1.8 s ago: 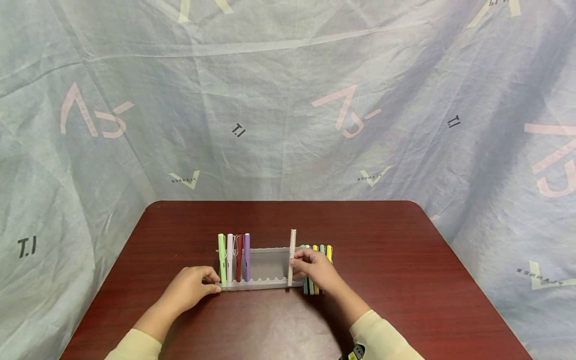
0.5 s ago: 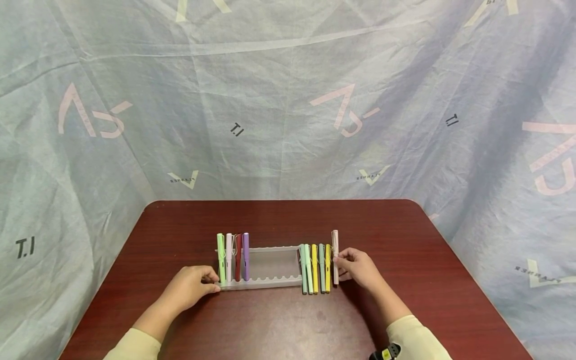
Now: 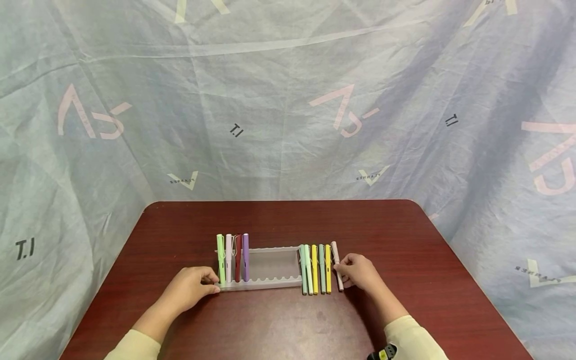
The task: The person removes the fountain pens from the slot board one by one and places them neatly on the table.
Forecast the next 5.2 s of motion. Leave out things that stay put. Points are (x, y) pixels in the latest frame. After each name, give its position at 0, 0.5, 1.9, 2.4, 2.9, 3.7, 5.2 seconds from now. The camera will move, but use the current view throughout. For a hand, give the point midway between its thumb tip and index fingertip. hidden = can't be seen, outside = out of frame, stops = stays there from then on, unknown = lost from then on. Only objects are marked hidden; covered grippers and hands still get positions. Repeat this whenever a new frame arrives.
purple fountain pen: (246, 258) (246, 258) (246, 258) (246, 258) (246, 258) (246, 258) (262, 257)
right hand: (340, 269) (339, 269) (329, 246) (296, 255) (269, 260) (248, 265) (262, 264)

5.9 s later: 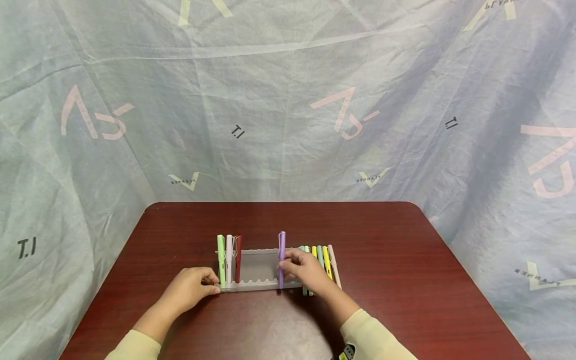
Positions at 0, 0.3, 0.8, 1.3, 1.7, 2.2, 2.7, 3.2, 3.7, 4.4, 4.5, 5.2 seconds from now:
purple fountain pen: (282, 260) (290, 259) (301, 259) (321, 256) (338, 255) (344, 265) stops
right hand: (282, 263) (291, 262) (302, 261) (322, 259) (338, 257) (345, 266) (343, 268) (343, 267) (344, 266) (342, 252) (336, 251) (290, 263)

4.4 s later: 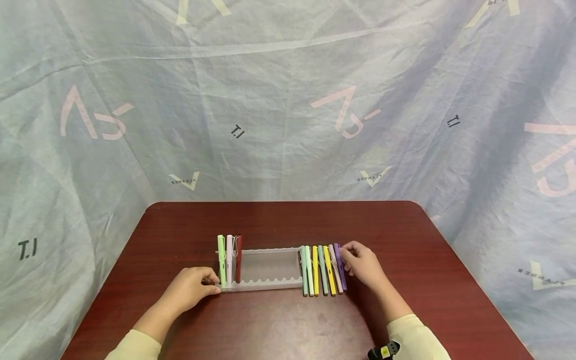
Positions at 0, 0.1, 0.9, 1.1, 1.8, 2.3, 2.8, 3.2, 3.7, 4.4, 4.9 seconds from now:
dark red fountain pen: (239, 259) (239, 259) (239, 259) (239, 259) (239, 259) (239, 259) (239, 257) (244, 254) (254, 258) (274, 259) (287, 258)
right hand: (343, 252) (337, 251) (291, 263) (280, 264) (249, 267) (239, 267) (241, 263) (245, 259) (256, 263) (275, 264) (289, 262)

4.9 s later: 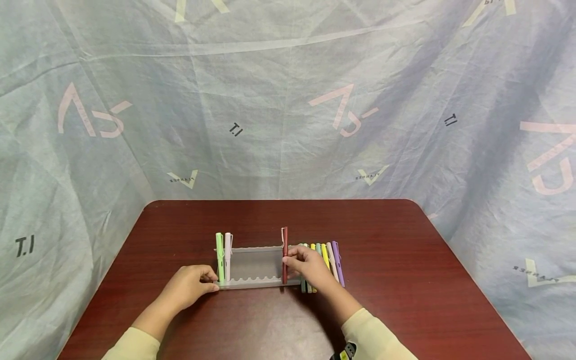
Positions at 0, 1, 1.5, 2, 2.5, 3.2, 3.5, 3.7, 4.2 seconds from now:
dark red fountain pen: (285, 256) (312, 254) (329, 255) (343, 257) (348, 262) stops
right hand: (287, 260) (313, 259) (331, 259) (345, 261) (350, 264) stops

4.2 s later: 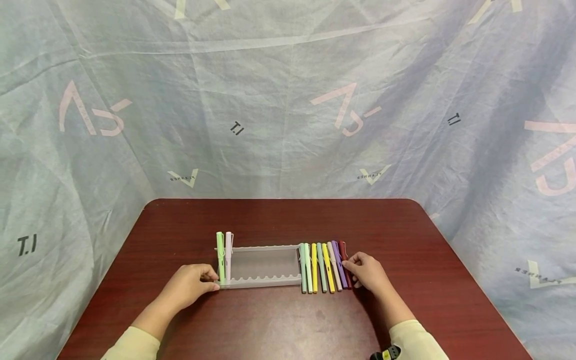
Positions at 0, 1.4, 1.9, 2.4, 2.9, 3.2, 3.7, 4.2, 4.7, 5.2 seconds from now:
pale pink fountain pen: (228, 256) (228, 256) (228, 256) (228, 256) (229, 257) (228, 256) (231, 251) (238, 257) (248, 258) (260, 258)
right hand: (349, 265) (288, 262) (262, 262) (239, 265) (230, 263) (230, 265) (232, 258) (239, 262) (249, 264) (261, 264)

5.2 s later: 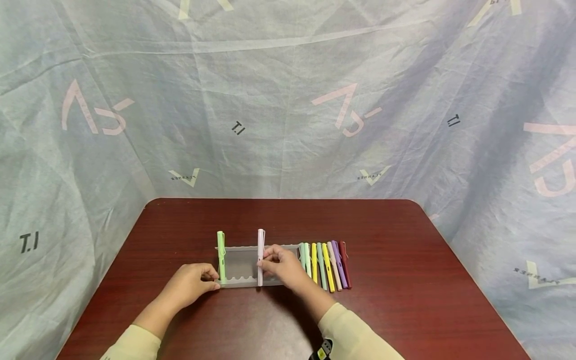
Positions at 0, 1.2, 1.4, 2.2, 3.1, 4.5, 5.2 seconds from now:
pale pink fountain pen: (260, 257) (293, 255) (298, 255) (331, 252) (356, 257) (352, 263) (352, 264)
right hand: (262, 263) (295, 259) (300, 259) (332, 256) (357, 259) (356, 263) (347, 247)

